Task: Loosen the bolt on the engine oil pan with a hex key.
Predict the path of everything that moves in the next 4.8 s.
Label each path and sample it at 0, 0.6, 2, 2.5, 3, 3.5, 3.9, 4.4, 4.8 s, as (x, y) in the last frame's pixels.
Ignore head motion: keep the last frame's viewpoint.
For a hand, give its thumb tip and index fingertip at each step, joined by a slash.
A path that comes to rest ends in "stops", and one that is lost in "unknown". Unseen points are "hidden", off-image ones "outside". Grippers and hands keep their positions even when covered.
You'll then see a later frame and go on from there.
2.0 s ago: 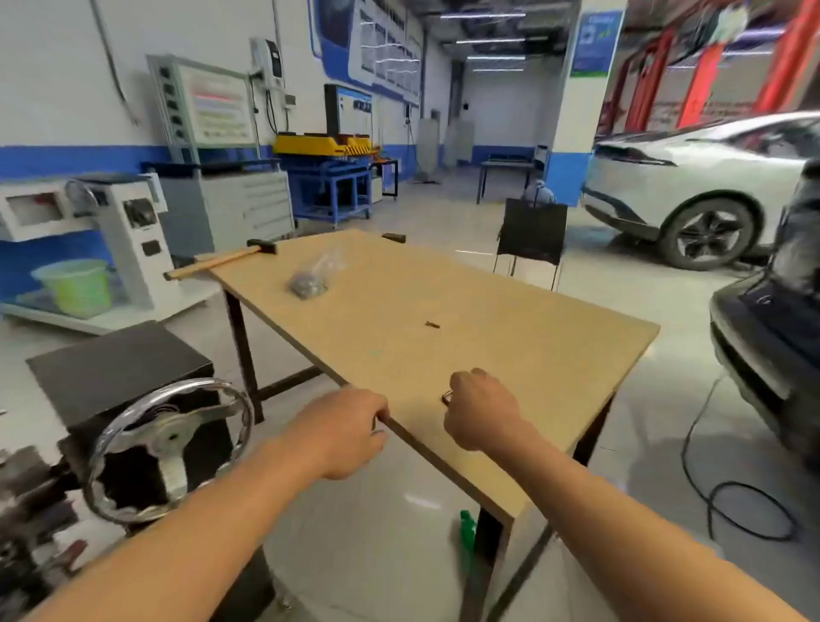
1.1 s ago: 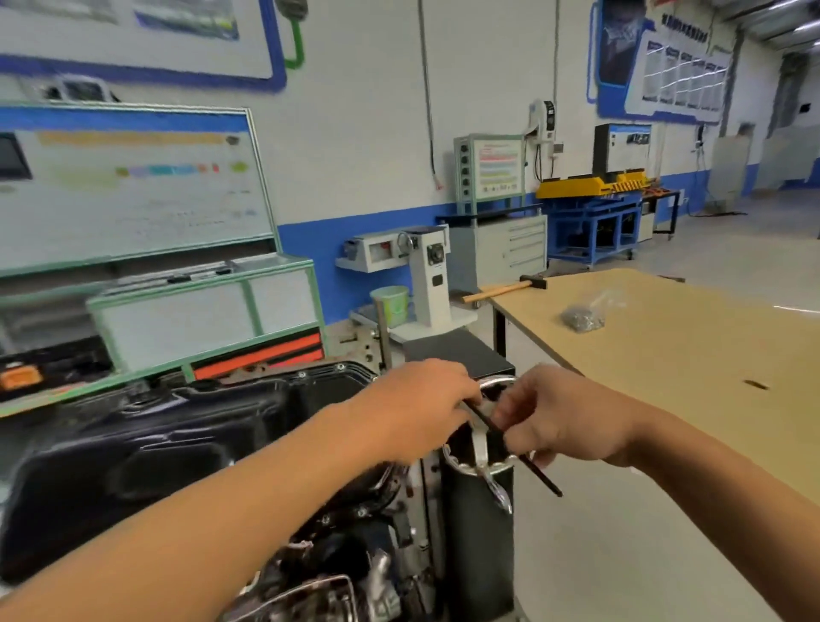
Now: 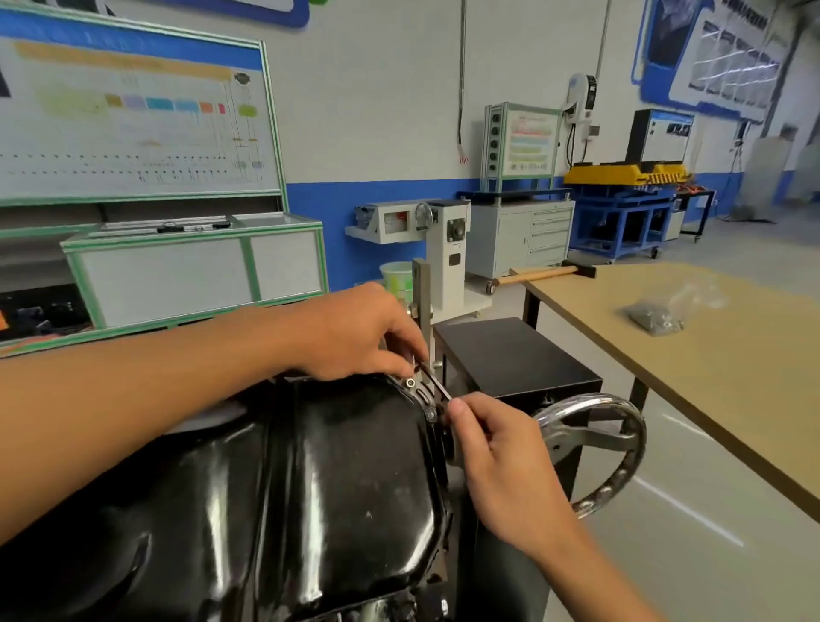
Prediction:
black L-shaped hex key: (436, 381) (433, 406) (448, 382) (445, 368) (456, 337) (439, 321) (346, 359) (367, 278) (385, 291)
left hand: (417, 371)/(429, 360) (406, 367)/(428, 365) (439, 384)/(439, 386) (441, 376)/(427, 383) (433, 373)/(468, 321) (421, 331)/(446, 269) (376, 308)/(355, 332) (346, 235)/(352, 237) (389, 262)/(397, 238)
right hand: (449, 401)/(440, 438) (439, 425)/(424, 450) (453, 383)/(462, 401) (449, 365)/(455, 364) (456, 336)/(488, 288) (424, 329)/(434, 353) (374, 377)/(398, 390) (353, 315)/(372, 351) (355, 320)/(361, 360)

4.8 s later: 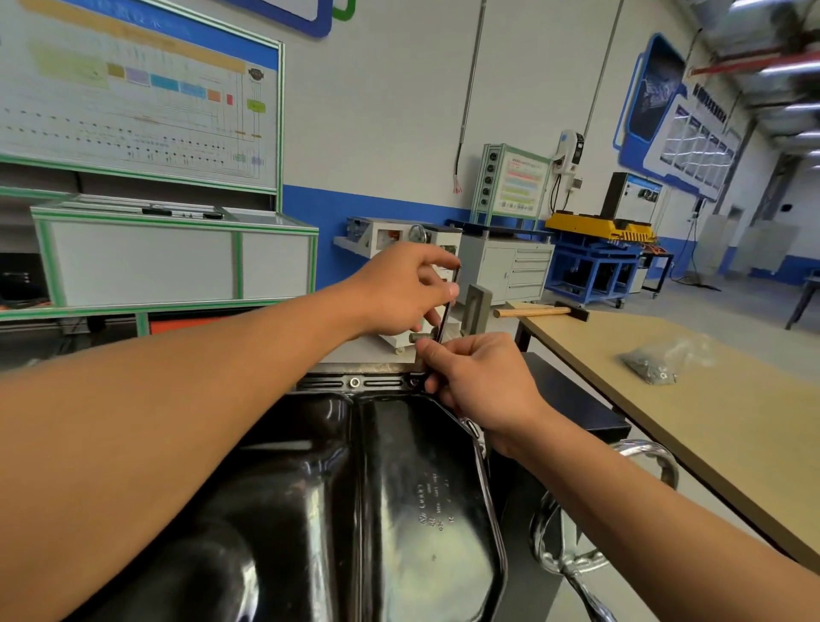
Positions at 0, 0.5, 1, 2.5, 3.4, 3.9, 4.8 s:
black L-shaped hex key: (446, 313) (443, 315) (436, 314) (435, 322) (398, 335) (365, 377) (362, 315)
left hand: (455, 285)/(460, 261) (449, 280)/(459, 260) (439, 282)/(449, 265) (439, 298)/(455, 275) (375, 293)/(367, 284) (309, 384)/(303, 373) (373, 260)/(375, 275)
right hand: (416, 339)/(421, 383) (415, 340)/(427, 388) (411, 338)/(433, 382) (406, 353)/(434, 402) (403, 362)/(431, 401) (404, 383)/(395, 377) (340, 356)/(353, 388)

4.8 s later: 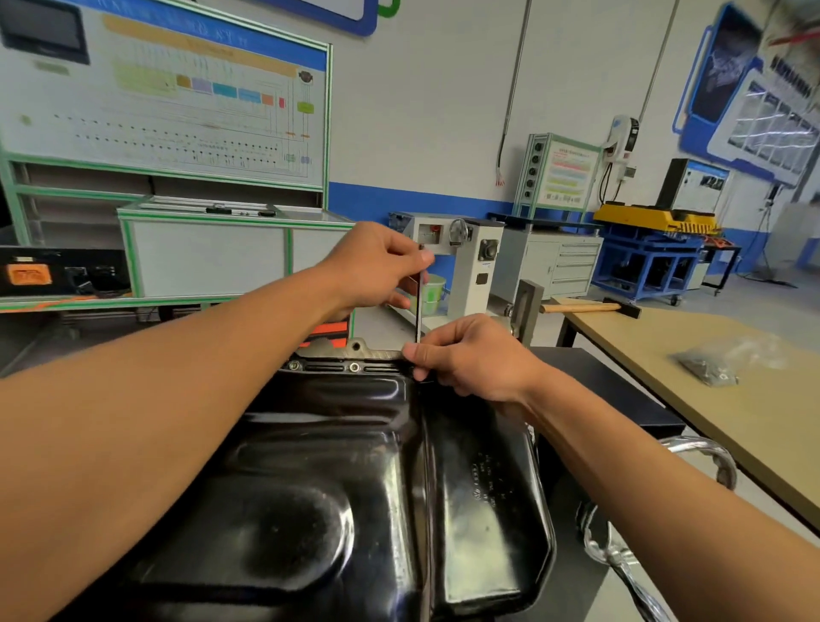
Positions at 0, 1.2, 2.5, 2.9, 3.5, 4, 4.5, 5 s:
black L-shaped hex key: (419, 308) (433, 307) (359, 360) (347, 354) (334, 299) (337, 309) (359, 303) (365, 298)
left hand: (430, 257)/(430, 271) (444, 268)/(454, 250) (298, 360)/(300, 360) (283, 360)/(303, 354) (325, 242)/(319, 247) (336, 269)/(347, 257) (363, 257)/(388, 239) (372, 256)/(395, 236)
right hand: (400, 344)/(411, 374) (410, 336)/(419, 377) (395, 363)/(401, 377) (388, 355)/(400, 373) (355, 329)/(361, 361) (347, 342)/(351, 367) (348, 347)/(369, 369) (348, 349)/(367, 370)

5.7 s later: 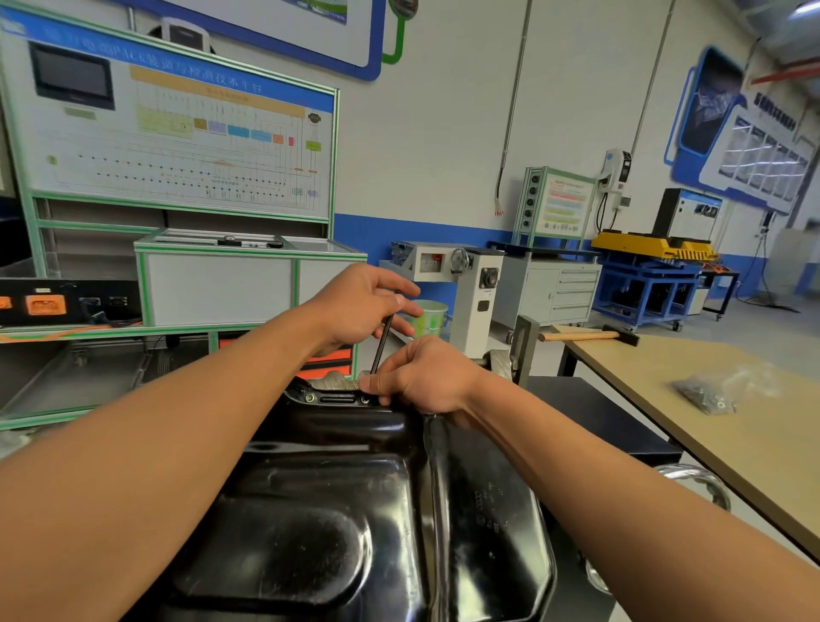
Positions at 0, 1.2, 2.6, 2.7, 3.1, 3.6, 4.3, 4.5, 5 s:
black L-shaped hex key: (382, 342) (382, 342) (368, 340) (365, 340) (349, 342) (361, 342) (391, 346) (400, 350) (402, 356)
left hand: (398, 300)/(416, 296) (387, 294)/(401, 295) (367, 287)/(377, 297) (360, 287)/(370, 297) (336, 291)/(343, 301) (357, 287)/(366, 300) (410, 294)/(423, 302) (424, 302)/(437, 310) (433, 310)/(446, 317)
right hand: (357, 385)/(381, 399) (363, 384)/(384, 399) (356, 384)/(373, 398) (355, 384)/(372, 399) (348, 387)/(368, 400) (347, 388)/(372, 401) (358, 388)/(389, 401) (360, 392)/(393, 398) (365, 386)/(395, 388)

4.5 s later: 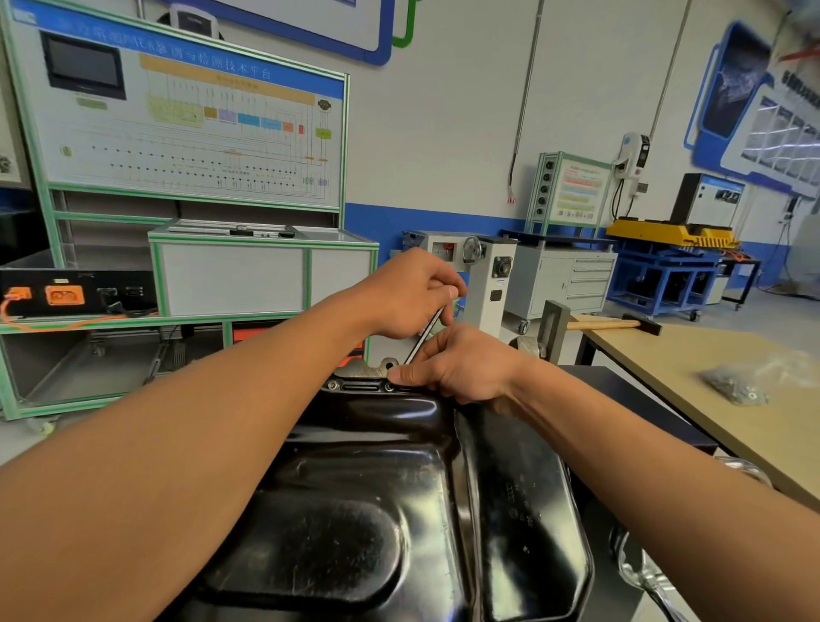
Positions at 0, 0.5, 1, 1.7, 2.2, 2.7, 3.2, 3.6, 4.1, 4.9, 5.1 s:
black L-shaped hex key: (424, 336) (426, 342) (420, 335) (344, 355) (342, 360) (319, 363) (339, 325) (359, 306) (384, 321) (374, 340) (376, 341)
left hand: (449, 286)/(462, 295) (458, 295)/(471, 302) (443, 290)/(455, 301) (316, 342)/(303, 344) (305, 360)/(302, 362) (290, 365)/(295, 367) (375, 296)/(390, 289) (375, 314)/(382, 319) (360, 325)/(366, 324) (342, 368)/(342, 368) (348, 373)/(348, 368)
right hand: (384, 380)/(419, 386) (389, 373)/(421, 375) (383, 373)/(412, 377) (371, 378)/(391, 381) (367, 376)/(389, 390) (340, 362)/(369, 392) (331, 338)/(346, 351) (338, 320)/(339, 342) (388, 308)/(394, 331) (389, 311)/(382, 330) (394, 311)/(386, 332)

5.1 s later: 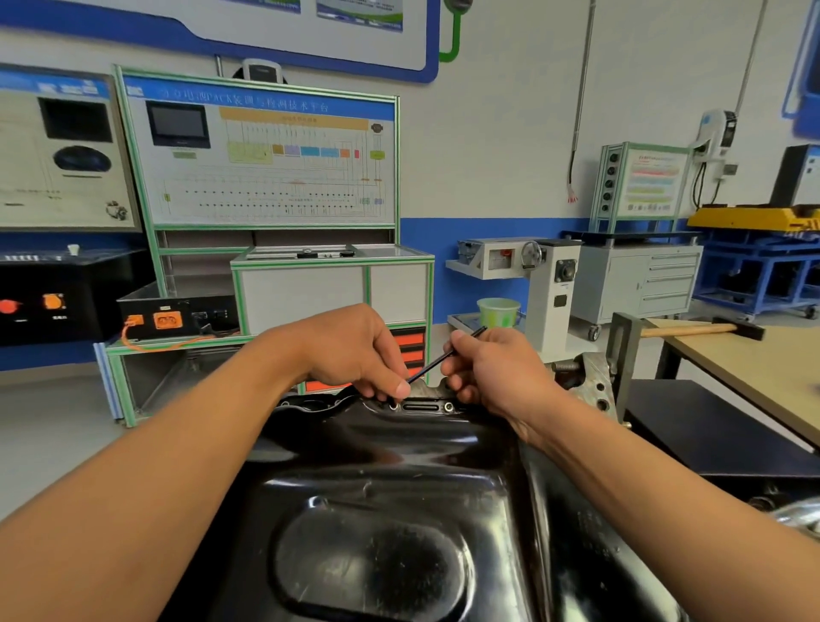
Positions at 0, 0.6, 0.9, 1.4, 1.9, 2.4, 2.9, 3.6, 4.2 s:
black L-shaped hex key: (434, 363) (432, 362) (426, 358) (362, 356) (359, 359) (364, 348) (376, 353) (366, 353) (324, 352)
left hand: (408, 394)/(408, 390) (418, 397)/(408, 396) (417, 397)/(404, 393) (381, 379)/(357, 399) (378, 354)/(362, 365) (337, 380)/(344, 383) (355, 386)/(357, 384) (347, 394)/(351, 387) (341, 397)/(337, 400)
right hand: (451, 332)/(443, 353) (447, 334)/(443, 353) (441, 331)/(438, 351) (337, 338)/(358, 349) (299, 307)/(335, 334) (380, 313)/(374, 332) (396, 316)/(386, 338) (387, 316)/(381, 335) (310, 307)/(316, 325)

